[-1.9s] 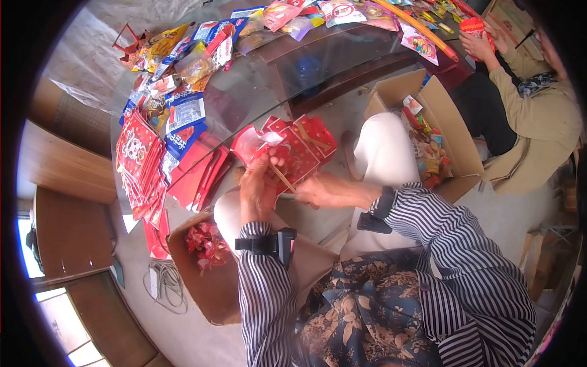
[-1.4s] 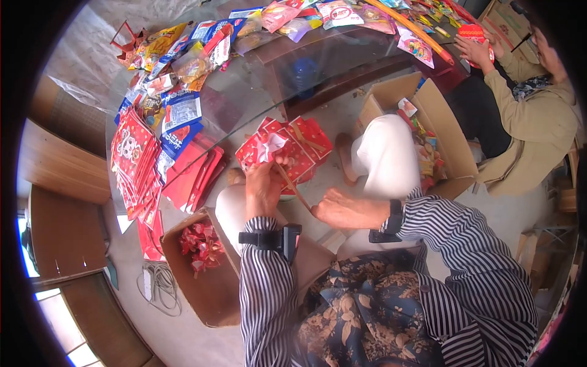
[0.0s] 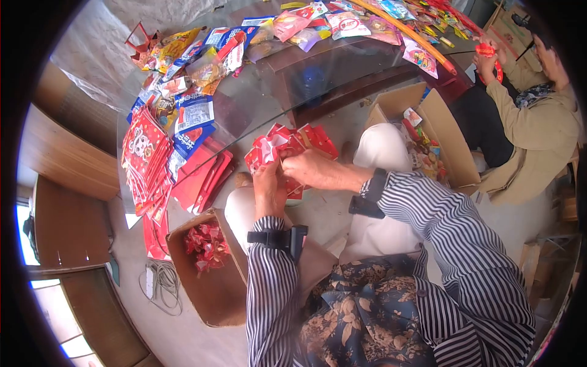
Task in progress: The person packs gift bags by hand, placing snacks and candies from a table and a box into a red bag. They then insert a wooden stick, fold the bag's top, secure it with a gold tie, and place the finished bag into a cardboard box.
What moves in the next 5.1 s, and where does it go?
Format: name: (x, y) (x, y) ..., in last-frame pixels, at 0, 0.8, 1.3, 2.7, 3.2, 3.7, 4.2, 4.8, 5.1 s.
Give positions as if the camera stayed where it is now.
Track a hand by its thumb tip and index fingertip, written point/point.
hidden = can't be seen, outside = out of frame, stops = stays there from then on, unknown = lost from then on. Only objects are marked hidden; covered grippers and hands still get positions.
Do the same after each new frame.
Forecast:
filled red gift bag: (273, 154) (286, 152) (280, 155) (280, 161) stops
gold twist tie: (279, 165) (279, 143) (272, 144) (269, 149) (269, 151) stops
left hand: (276, 156)/(283, 153) (272, 142)/(274, 142) (264, 146)/(267, 144) (266, 151)/(265, 150) (264, 152)/(264, 152) (265, 159)/(266, 160) (271, 160)/(271, 155) stops
right hand: (289, 173)/(292, 171) (285, 136)/(279, 142) (283, 135)/(276, 142) (274, 148)/(279, 148) (276, 152)/(277, 150) (279, 145)/(278, 141) (276, 147)/(274, 146) (275, 159)/(270, 156) (276, 153)/(278, 152)

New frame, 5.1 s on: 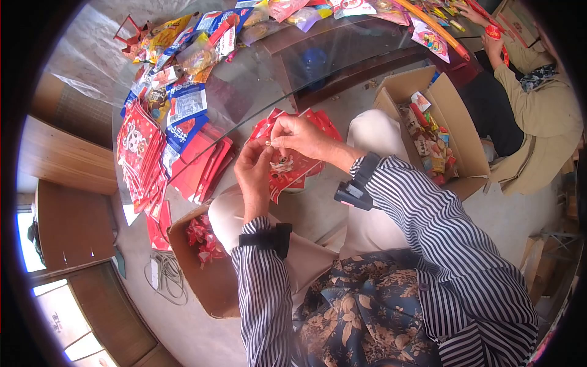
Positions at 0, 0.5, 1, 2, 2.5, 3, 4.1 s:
gold twist tie: (269, 144) (271, 141) (271, 141) (277, 142) (278, 143) (283, 125) (273, 142)
left hand: (268, 148)/(266, 142) (270, 147)/(268, 141) (268, 143)/(265, 137) (273, 147)/(273, 145) (276, 145)/(275, 136) (275, 140)/(275, 140) (257, 141)/(259, 142)
right hand: (274, 142)/(276, 141) (274, 139)/(275, 139) (275, 141)/(276, 139) (279, 140)/(280, 139) (284, 143)/(283, 140) (280, 139)/(282, 136) (292, 144)/(295, 139)

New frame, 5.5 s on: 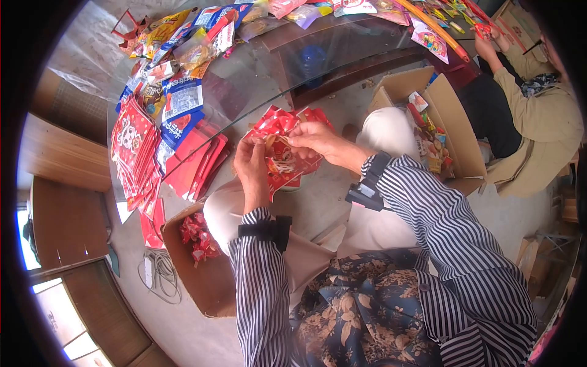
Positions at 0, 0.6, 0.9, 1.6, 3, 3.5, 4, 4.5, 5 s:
filled red gift bag: (280, 147) (279, 147) (280, 146) (279, 146) (278, 147) (278, 150) (139, 241) (213, 276) (237, 244)
gold twist tie: (275, 139) (280, 140) (280, 140) (275, 140) (278, 175) (215, 222) (148, 276) (219, 292) hidden
left hand: (257, 138)/(260, 141) (255, 139)/(257, 141) (255, 137)/(258, 138) (251, 139)/(252, 141) (268, 154)/(265, 145) (265, 146)/(266, 148) (114, 289)/(106, 277) (202, 281)/(202, 280) (238, 250)/(241, 250)
right hand: (290, 139)/(289, 142) (292, 133)/(293, 130) (290, 135)/(290, 128) (292, 139)/(295, 131) (286, 135)/(287, 129) (286, 115)/(287, 122) (294, 115)/(291, 118) (301, 126)/(300, 128) (294, 140)/(294, 140)

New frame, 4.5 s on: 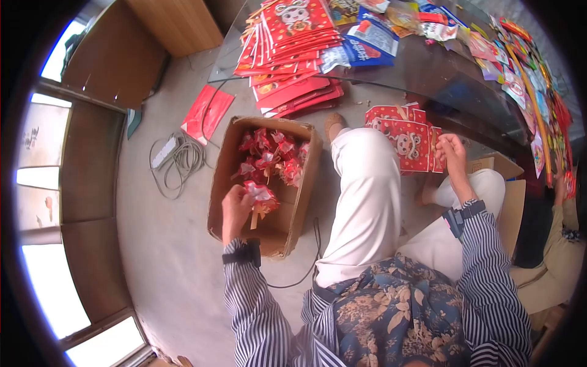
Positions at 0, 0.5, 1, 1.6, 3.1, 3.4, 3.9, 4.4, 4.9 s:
filled red gift bag: (262, 197) (294, 185) (295, 190) (290, 182) hidden hidden hidden hidden hidden
left hand: (248, 194)/(246, 194) (292, 191)/(292, 193) (280, 186)/(289, 195) (272, 181)/(277, 192) (432, 135)/(431, 140) (430, 135)/(427, 139) (429, 119)/(429, 121) (418, 105)/(416, 107) (411, 107)/(412, 110)
right hand: (443, 138)/(440, 139) (433, 143)/(431, 144) (429, 147)/(426, 147) (432, 147)/(428, 148) (434, 155)/(434, 157) (432, 144)/(431, 145) (506, 215)/(506, 210) (469, 224)/(485, 215) (477, 227)/(483, 222)

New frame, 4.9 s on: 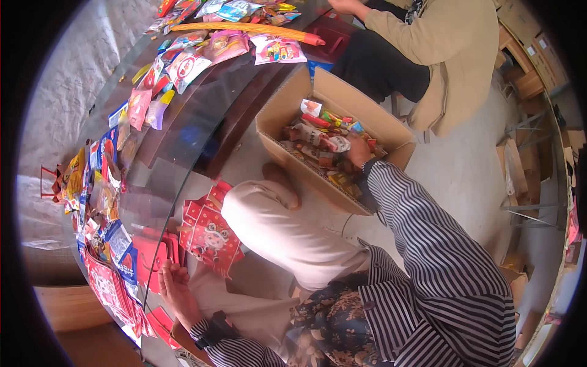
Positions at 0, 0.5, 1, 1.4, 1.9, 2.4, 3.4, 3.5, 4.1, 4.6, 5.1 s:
bunch of snacks with yellow packet: (349, 142) (355, 134) (162, 156) (140, 191) stops
bunch of brown, white and red snack packets: hidden hidden hidden hidden hidden (316, 127) (317, 121) (319, 117) (290, 117) (125, 154) (121, 187)
left hand: (163, 269)/(168, 262) (167, 267)/(172, 260) (169, 265)/(176, 261) (174, 259)/(181, 255) (177, 256)/(184, 251) (181, 252)/(189, 248) (192, 239)/(198, 237) (192, 241)/(199, 239) (188, 260)/(190, 254) stops
right hand: (347, 151)/(345, 140) (356, 133)/(353, 125) (162, 132)/(162, 128) (212, 115)/(209, 115) (341, 137)/(344, 135) (335, 142)/(332, 117) (330, 129)/(329, 123) (332, 128)/(332, 122) (311, 131)/(310, 119) (135, 163)/(136, 155) (125, 161)/(98, 153)

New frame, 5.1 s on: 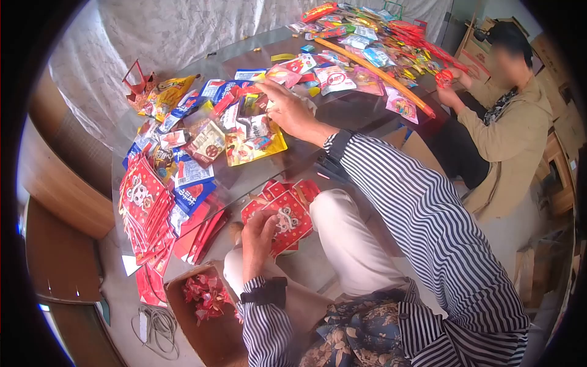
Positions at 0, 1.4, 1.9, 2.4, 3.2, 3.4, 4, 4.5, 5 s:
bunch of brown, white and red snack packets: (240, 127) (276, 134) stops
bunch of small pink and teal candy packets: hidden (413, 191) (413, 191) (412, 191) (411, 198) (415, 199) (417, 177) (302, 96) (298, 95)
left hand: (273, 218)/(275, 214) (281, 215)/(282, 215) (292, 210)/(292, 212) (293, 211)/(293, 211) (289, 213)/(291, 212) (290, 214)/(291, 212) (280, 221)/(281, 216) stops
right hand: (274, 109)/(259, 84) (420, 178)/(417, 176) (401, 204)/(408, 194) (392, 210)/(403, 193) (403, 203)/(408, 197) (411, 198)/(412, 195) (423, 177)/(417, 173) (305, 90)/(299, 88) (340, 102)/(332, 97)

